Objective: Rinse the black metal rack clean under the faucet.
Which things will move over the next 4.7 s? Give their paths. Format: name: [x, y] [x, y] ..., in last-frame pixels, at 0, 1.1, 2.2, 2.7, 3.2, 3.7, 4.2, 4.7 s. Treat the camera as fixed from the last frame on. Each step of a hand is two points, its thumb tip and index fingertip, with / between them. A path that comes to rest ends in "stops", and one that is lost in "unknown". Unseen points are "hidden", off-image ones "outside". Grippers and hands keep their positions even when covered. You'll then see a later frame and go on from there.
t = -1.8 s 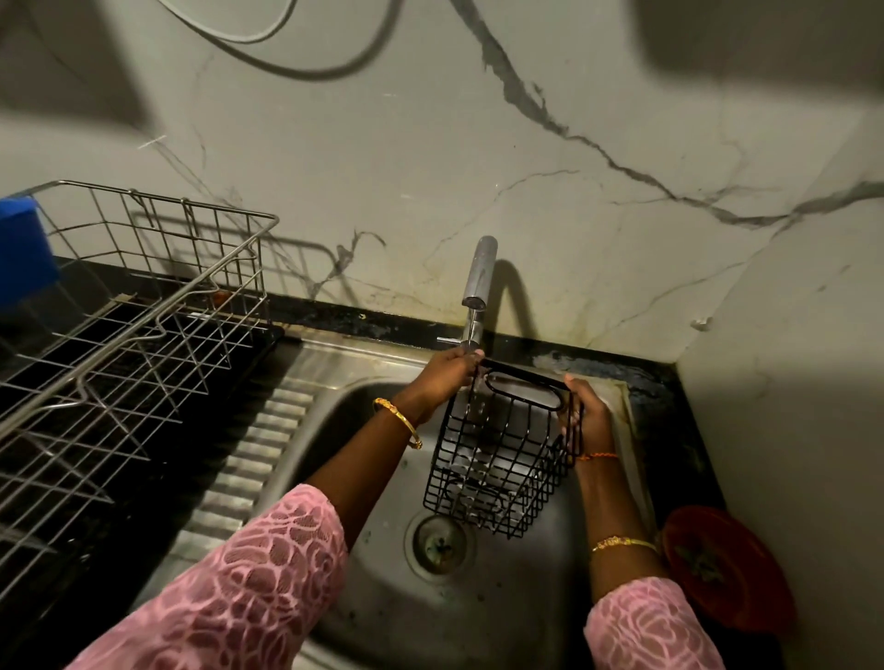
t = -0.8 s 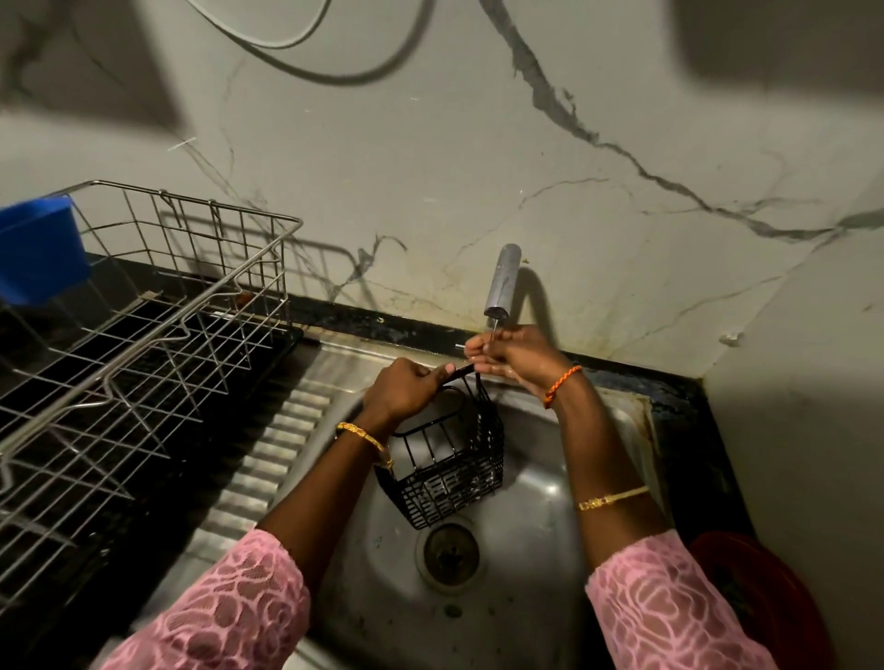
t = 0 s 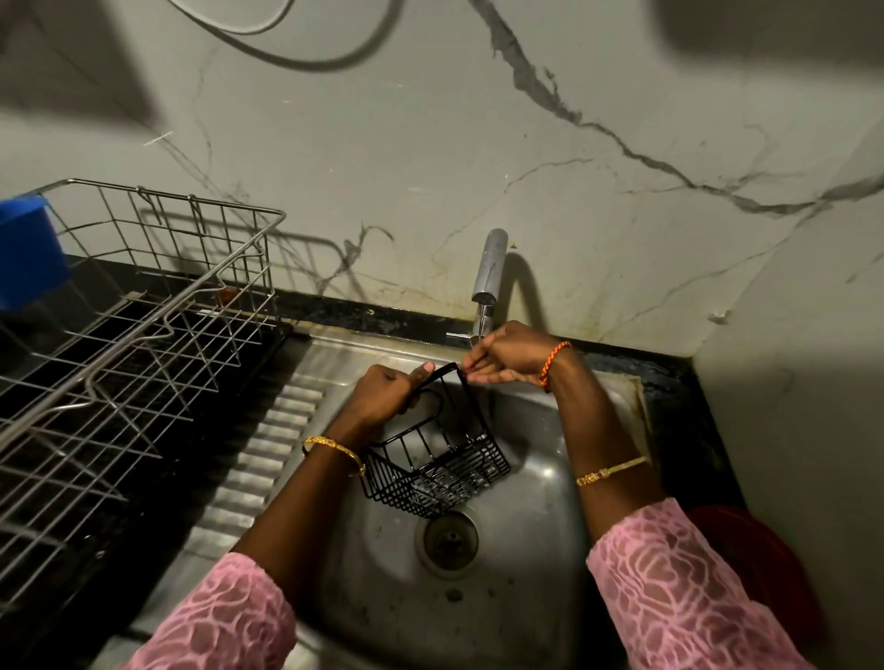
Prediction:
black wire basket rack: [435, 445] [468, 433] [505, 433] [494, 423] [456, 427] [441, 430] stops
left hand: [434, 362]/[408, 410] [474, 339]/[478, 381] [444, 379]/[466, 379] [400, 401]/[423, 412] [404, 345]/[419, 371] [368, 344]/[366, 381] [365, 358]/[370, 389] [397, 360]/[402, 396]
right hand: [478, 359]/[467, 370] [489, 364]/[498, 375] [578, 379]/[580, 382] [562, 366]/[571, 373] [479, 345]/[482, 353] [451, 326]/[452, 342] [526, 399]/[519, 413] [479, 400]/[475, 416]

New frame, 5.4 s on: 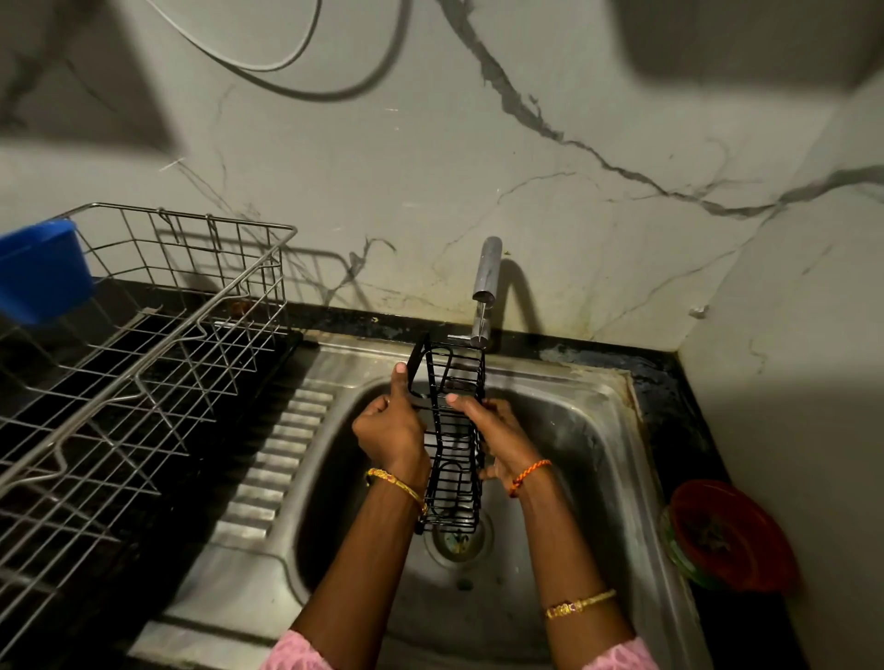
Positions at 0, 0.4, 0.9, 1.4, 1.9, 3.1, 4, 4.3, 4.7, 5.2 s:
black wire basket rack: [449, 434] [446, 430] [444, 429] [447, 424] [458, 421] [454, 417] [455, 402] [452, 403] [448, 399] [443, 398]
left hand: [403, 364]/[414, 401] [399, 363]/[411, 398] [394, 365]/[410, 400] [415, 356]/[420, 399] [433, 353]/[433, 397] [438, 356]/[435, 396] [446, 347]/[444, 383] [444, 352]/[445, 388] [456, 352]/[457, 379] [453, 352]/[465, 373]
right hand: [446, 394]/[475, 397] [442, 392]/[465, 388] [443, 399]/[468, 388] [451, 401]/[470, 385] [471, 395]/[484, 379] [479, 391]/[481, 393] [484, 379]/[483, 385] [487, 377]/[484, 404] [491, 372]/[489, 391] [491, 371]/[491, 387]

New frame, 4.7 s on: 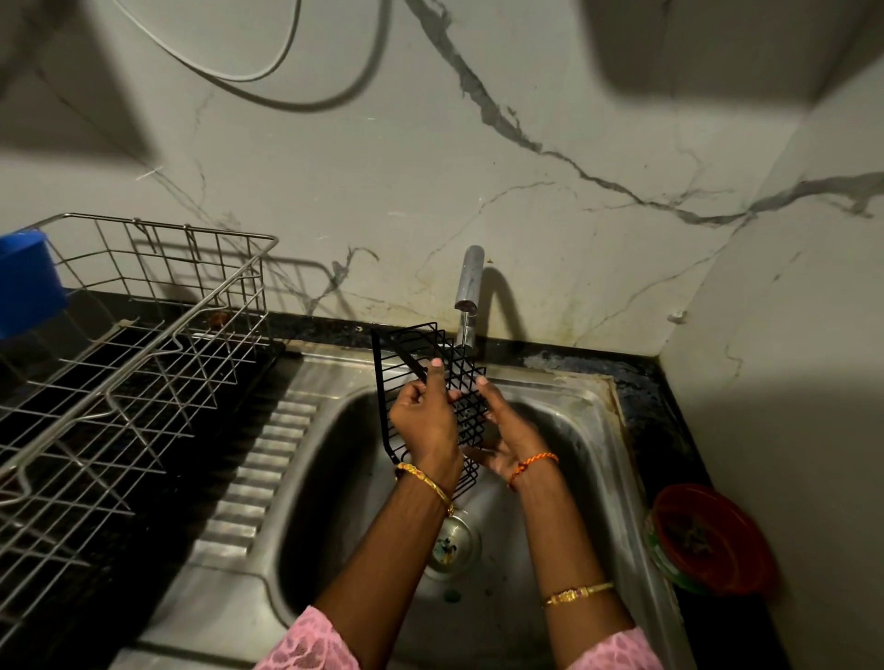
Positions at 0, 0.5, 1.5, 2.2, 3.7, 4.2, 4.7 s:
black wire basket rack: [432, 409] [427, 408] [417, 411] [413, 405] [409, 405] [435, 436] [451, 453]
left hand: [440, 362]/[441, 389] [436, 362]/[449, 382] [441, 362]/[459, 374] [442, 360]/[454, 371] [452, 361]/[461, 367] [510, 424]/[511, 449] [500, 390]/[497, 394]
right hand: [475, 381]/[473, 400] [475, 380]/[476, 396] [472, 364]/[474, 387] [469, 355]/[471, 377] [477, 361]/[468, 381] [493, 404]/[491, 423] [513, 455]/[500, 442]

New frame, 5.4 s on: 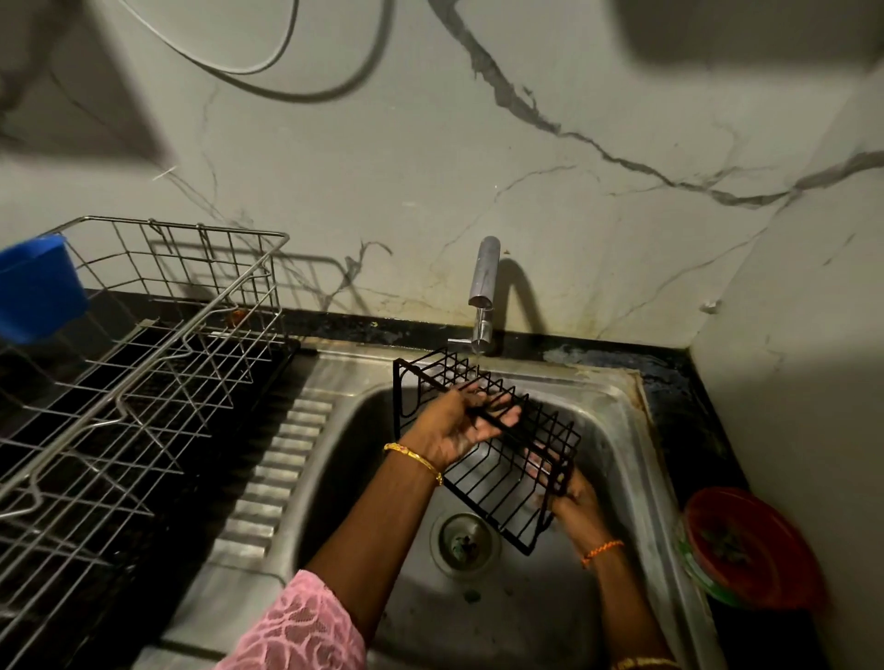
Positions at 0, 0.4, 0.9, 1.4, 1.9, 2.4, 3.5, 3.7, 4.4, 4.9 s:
black wire basket rack: [485, 445] [503, 453] [475, 435] [455, 425] [456, 442] [470, 440] [460, 463] [463, 455] [469, 449] [488, 430]
left hand: [486, 408]/[490, 390] [515, 403]/[522, 398] [464, 375]/[485, 408] [444, 373]/[455, 412] [423, 406]/[435, 445] [435, 369]/[455, 399] [430, 383]/[439, 405] [428, 389]/[435, 416] [447, 378]/[437, 421] [463, 336]/[453, 368]
right hand: [536, 503]/[536, 454] [574, 524]/[556, 477] [559, 382]/[559, 380] [526, 342]/[511, 354] [501, 361]/[502, 369] [479, 358]/[481, 365] [529, 393]/[521, 424] [533, 424]/[526, 473] [535, 446]/[512, 471] [551, 427]/[537, 473]

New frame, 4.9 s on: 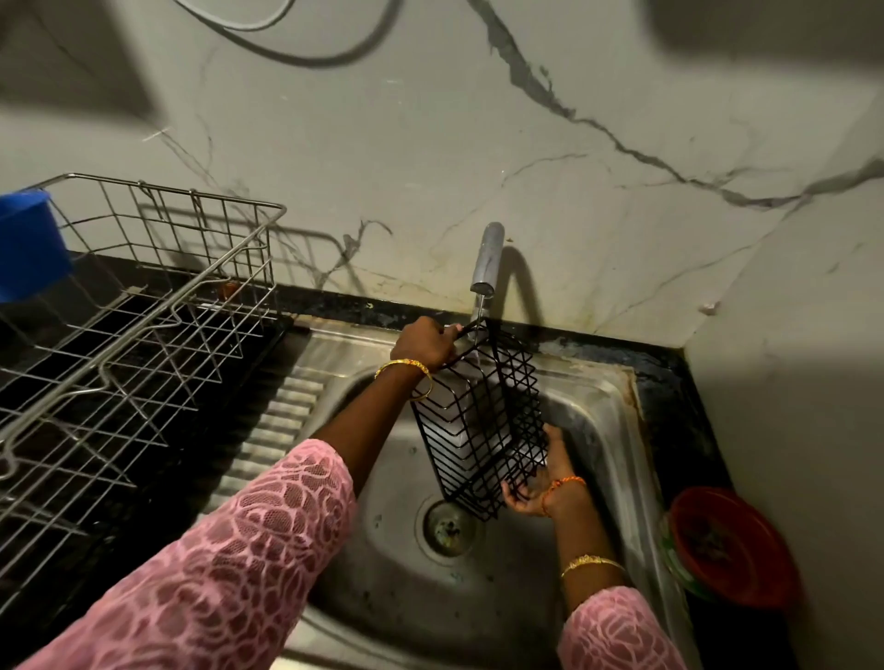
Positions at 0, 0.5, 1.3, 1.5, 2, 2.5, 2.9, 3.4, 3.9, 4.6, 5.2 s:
black wire basket rack: [481, 419] [486, 416] [497, 411] [479, 415] [459, 435] [470, 437] [464, 437] [434, 436] [443, 423] [445, 413] [447, 415]
left hand: [462, 322]/[449, 354] [466, 319]/[448, 348] [486, 317]/[460, 349] [456, 319]/[428, 367] [424, 335]/[402, 383] [429, 342]/[429, 375] [385, 373]/[399, 397] [378, 386]/[373, 419] [415, 359]/[385, 408] [419, 339]/[388, 374] [420, 343]/[387, 379]
right hand: [544, 419]/[526, 464] [554, 422]/[532, 465] [565, 421]/[537, 456] [547, 413]/[533, 446] [532, 427]/[522, 462] [559, 438]/[537, 461] [551, 416]/[542, 426] [503, 368]/[504, 386] [516, 379]/[521, 382] [519, 357]/[521, 396] [521, 362]/[520, 394]

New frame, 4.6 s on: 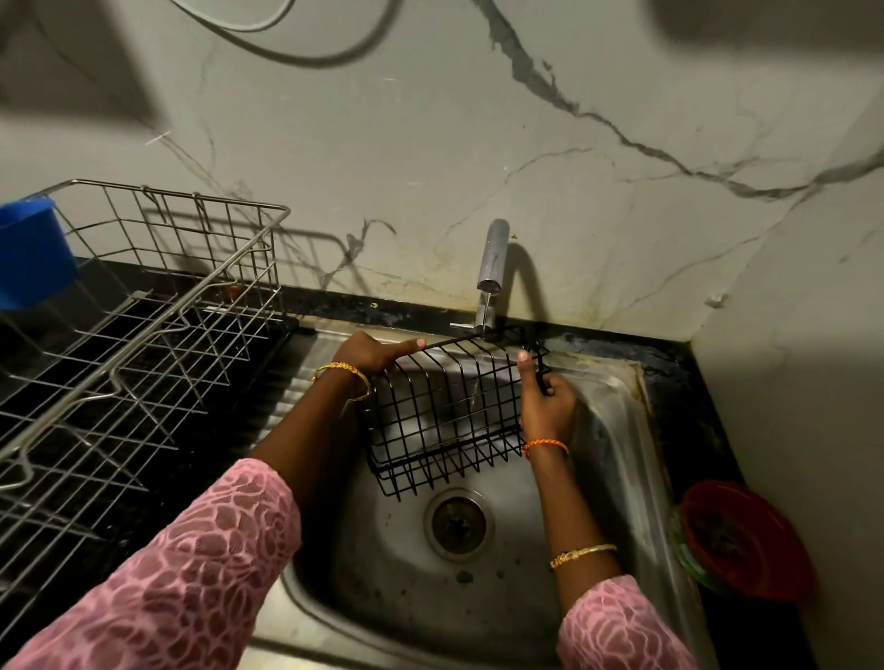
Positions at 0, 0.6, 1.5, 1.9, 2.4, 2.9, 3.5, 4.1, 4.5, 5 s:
black wire basket rack: [453, 412] [455, 414] [460, 429] [464, 416] [453, 452] [484, 440] [458, 404] [462, 412] [500, 428] [496, 436]
left hand: [425, 338]/[394, 373] [426, 342]/[394, 378] [444, 435]/[395, 463] [457, 488]/[428, 487] [494, 466]/[500, 419] [466, 372]/[485, 368] [488, 371]/[493, 344] [489, 381]/[485, 359] [506, 360]/[513, 358] [487, 352]/[501, 350]
right hand: [526, 353]/[528, 393] [528, 359]/[528, 391] [561, 392]/[528, 403] [558, 419]/[537, 406] [463, 405]/[472, 382] [496, 356]/[495, 350] [495, 340]/[477, 353] [514, 331]/[504, 334] [523, 348]/[517, 365] [520, 341]/[516, 360]

